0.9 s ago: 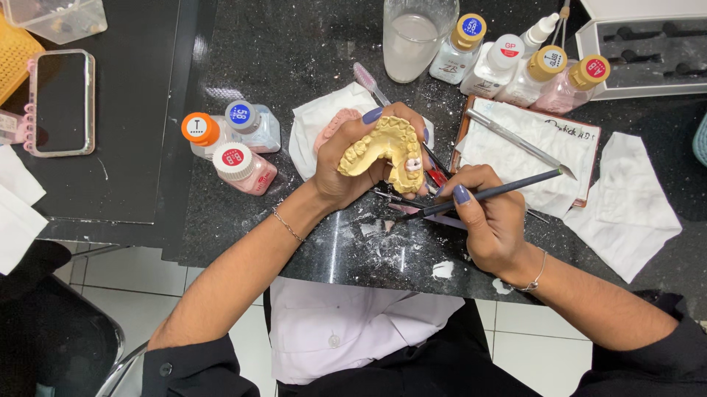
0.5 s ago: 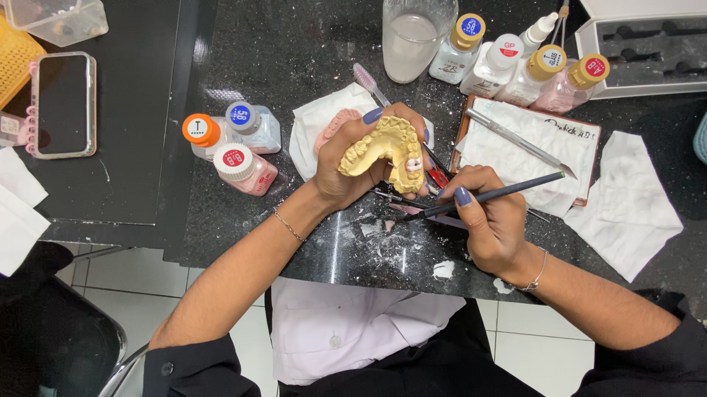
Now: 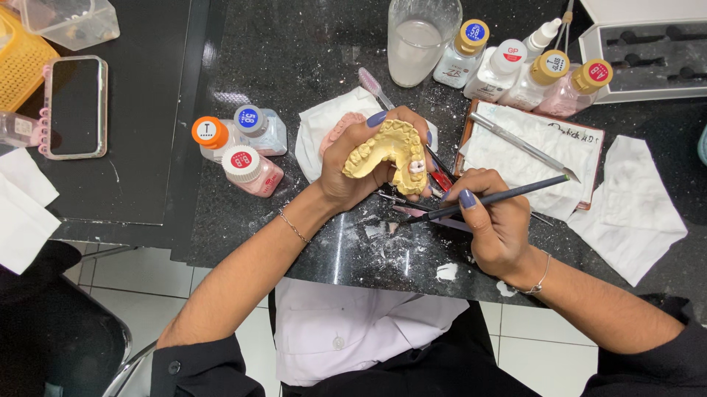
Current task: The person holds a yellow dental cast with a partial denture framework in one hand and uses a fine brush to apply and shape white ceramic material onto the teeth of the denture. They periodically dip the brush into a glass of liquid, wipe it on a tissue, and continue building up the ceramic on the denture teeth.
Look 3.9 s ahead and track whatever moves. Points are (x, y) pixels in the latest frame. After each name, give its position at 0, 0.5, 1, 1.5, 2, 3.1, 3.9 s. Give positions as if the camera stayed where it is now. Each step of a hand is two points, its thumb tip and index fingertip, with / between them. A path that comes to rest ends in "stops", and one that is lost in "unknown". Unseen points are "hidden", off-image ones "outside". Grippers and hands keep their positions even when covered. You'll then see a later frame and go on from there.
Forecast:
fine brush with dark blue handle: (485, 200) (534, 237) (523, 269) (525, 269) (519, 276) (516, 299) (513, 284)
right hand: (467, 196)/(458, 195) (515, 231)/(496, 229) (475, 267)/(484, 250) (505, 255)/(467, 248) (495, 259)/(455, 251) (490, 297)/(452, 270) (502, 306)/(457, 259)

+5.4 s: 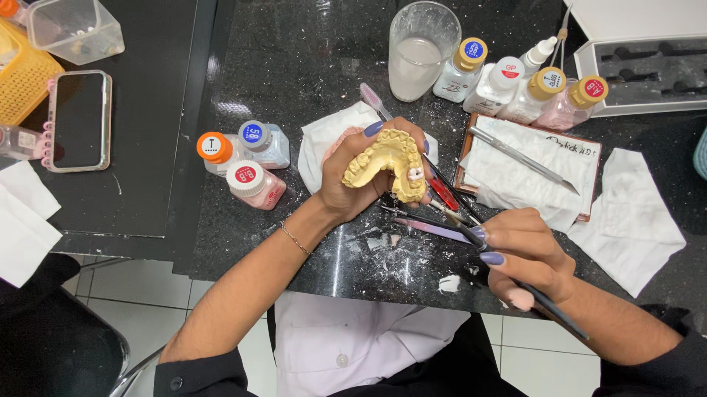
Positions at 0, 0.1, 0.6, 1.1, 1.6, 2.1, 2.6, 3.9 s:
fine brush with dark blue handle: (509, 272) (512, 287) (517, 288) (512, 301) (507, 304) (507, 314) (489, 311) (489, 289)
left hand: (369, 131)/(417, 145) (368, 130)/(417, 144) (367, 131)/(417, 146) (370, 132)/(418, 143) (367, 129)/(416, 140) (362, 127)/(410, 135) (354, 124)/(402, 139) (354, 125)/(403, 136)
right hand: (504, 302)/(491, 261) (481, 297)/(480, 268) (464, 268)/(474, 259) (457, 281)/(464, 271) (460, 278)/(455, 276) (450, 293)/(473, 303) (437, 287)/(427, 288) (435, 260)/(418, 255)

